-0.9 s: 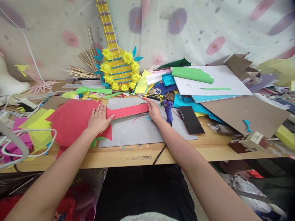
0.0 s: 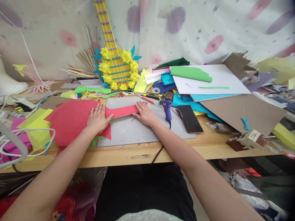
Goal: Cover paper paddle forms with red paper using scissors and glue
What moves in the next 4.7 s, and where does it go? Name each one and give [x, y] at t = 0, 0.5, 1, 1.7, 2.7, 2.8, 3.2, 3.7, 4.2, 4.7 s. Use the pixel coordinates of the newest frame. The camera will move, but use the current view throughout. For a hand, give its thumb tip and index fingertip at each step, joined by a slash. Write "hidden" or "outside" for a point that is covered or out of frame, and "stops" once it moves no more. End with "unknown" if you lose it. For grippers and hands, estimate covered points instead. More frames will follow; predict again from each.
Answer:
red paper strip with flared end: [121, 112] [121, 112] [121, 112] [128, 109] [131, 109] [131, 109] [131, 109] [130, 109] [130, 117] [129, 106]
red-covered paddle form: [82, 120] [82, 120] [82, 120] [82, 120] [85, 119] [86, 119] [86, 119] [86, 118] [84, 117] [87, 112]
silver scissors: hidden hidden hidden hidden hidden hidden hidden hidden [139, 107] [137, 98]
left hand: [112, 114]/[104, 104] [112, 114]/[104, 105] [112, 114]/[104, 104] [123, 112]/[122, 101] [127, 114]/[128, 107] [127, 114]/[127, 107] [127, 114]/[126, 109] [127, 114]/[127, 108] [125, 123]/[128, 114] [124, 112]/[126, 104]
right hand: [132, 114]/[135, 103] [133, 114]/[134, 104] [133, 113]/[135, 104] [133, 113]/[134, 104] [141, 107]/[139, 103] [141, 107]/[139, 103] [141, 106]/[139, 103] [138, 108]/[139, 104] [148, 99]/[145, 96] [145, 102]/[143, 98]

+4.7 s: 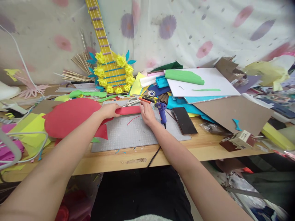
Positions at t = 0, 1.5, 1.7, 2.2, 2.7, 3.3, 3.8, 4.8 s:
red paper strip with flared end: [124, 110] hidden [135, 107] [122, 111] stops
red-covered paddle form: [81, 117] hidden [90, 119] stops
small yellow paper scrap: hidden hidden hidden [148, 104] [145, 105] [139, 98] [127, 103] [142, 120]
right hand: [140, 105]/[139, 102] [159, 104]/[159, 108] [158, 106]/[158, 110] [153, 110]/[154, 113] [153, 110]/[154, 113] [152, 110]/[154, 114] [158, 106]/[159, 110] [159, 106]/[160, 110]

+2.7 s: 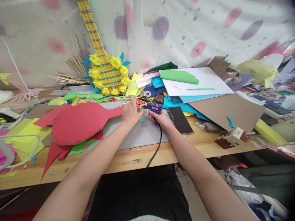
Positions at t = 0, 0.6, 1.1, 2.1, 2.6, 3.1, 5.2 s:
red paper strip with flared end: [116, 112] [116, 112] [116, 112] [116, 112] [116, 112] [120, 111] [108, 98]
blue hot glue gun: [155, 108] [155, 108] [160, 107] stops
small yellow paper scrap: [141, 106] [134, 99] [122, 104] [139, 120] stops
left hand: [141, 109]/[138, 103] [132, 102]/[132, 103] [124, 108]/[119, 108] [134, 122]/[139, 118] [128, 115]/[134, 109] [116, 120]/[116, 107] [100, 101]/[101, 104]
right hand: [148, 111]/[149, 113] [148, 111]/[149, 115] [153, 106]/[155, 111] stops

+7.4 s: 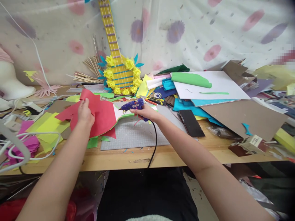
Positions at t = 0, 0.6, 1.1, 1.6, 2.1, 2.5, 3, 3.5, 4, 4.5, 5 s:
red paper strip with flared end: [91, 100] [97, 103] [93, 105] [94, 105] [93, 104] [92, 104] [96, 103] stops
blue hot glue gun: [135, 106] [134, 107] [124, 97] [122, 95] [123, 93] [126, 95] [129, 96] [126, 95] [125, 95] [126, 96] [127, 100]
left hand: [87, 98]/[88, 98] [98, 105]/[92, 107] [95, 108]/[87, 109] [95, 109]/[88, 109] [94, 109]/[87, 109] [93, 106]/[87, 105] [98, 106]/[90, 104] [97, 108]/[84, 104] [97, 108]/[87, 103] stops
right hand: [129, 112]/[135, 113] [129, 113]/[136, 116] [119, 102]/[125, 105] [117, 100]/[123, 103] [117, 98]/[123, 101] [120, 98]/[124, 102] [124, 99]/[127, 103] [120, 99]/[125, 103] [120, 99]/[126, 104] [121, 101]/[127, 105] [123, 105]/[127, 107]

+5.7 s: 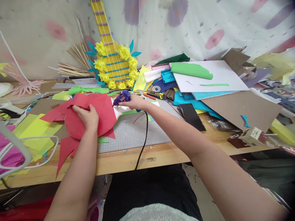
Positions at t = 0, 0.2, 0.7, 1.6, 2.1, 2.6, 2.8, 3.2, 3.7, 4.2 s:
red paper strip with flared end: [89, 101] [90, 101] [89, 101] [89, 101] [78, 96] [64, 89] [58, 69] [132, 66] [142, 92] [127, 101]
blue hot glue gun: [124, 97] [124, 99] [125, 102] [127, 105] [166, 88] [170, 101] [172, 102] [175, 104] stops
right hand: [119, 104]/[124, 104] [120, 106]/[123, 104] [122, 110]/[125, 109] [124, 113]/[127, 112] [157, 91]/[158, 94] [165, 103]/[167, 106] [167, 102]/[174, 99] [123, 83]/[124, 80] [135, 85]/[132, 86] [149, 94]/[151, 94]

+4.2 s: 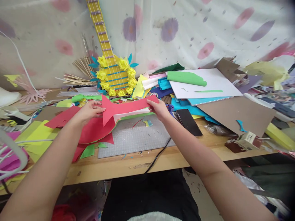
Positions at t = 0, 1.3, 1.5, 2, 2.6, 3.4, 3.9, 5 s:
red paper strip with flared end: [125, 107] [127, 112] [127, 112] [128, 113] stops
left hand: [107, 109]/[103, 105] [113, 115]/[106, 109] [112, 114]/[106, 110] [115, 115]/[108, 111] [117, 116]/[109, 111] [115, 115]/[109, 110] [114, 115]/[107, 110] [114, 116]/[116, 108]
right hand: [146, 101]/[148, 101] [155, 108]/[157, 105] [155, 110]/[157, 107] [156, 109]/[157, 108] [156, 112]/[156, 109] [156, 113]/[153, 109] [151, 113]/[153, 108] [148, 112]/[152, 109]

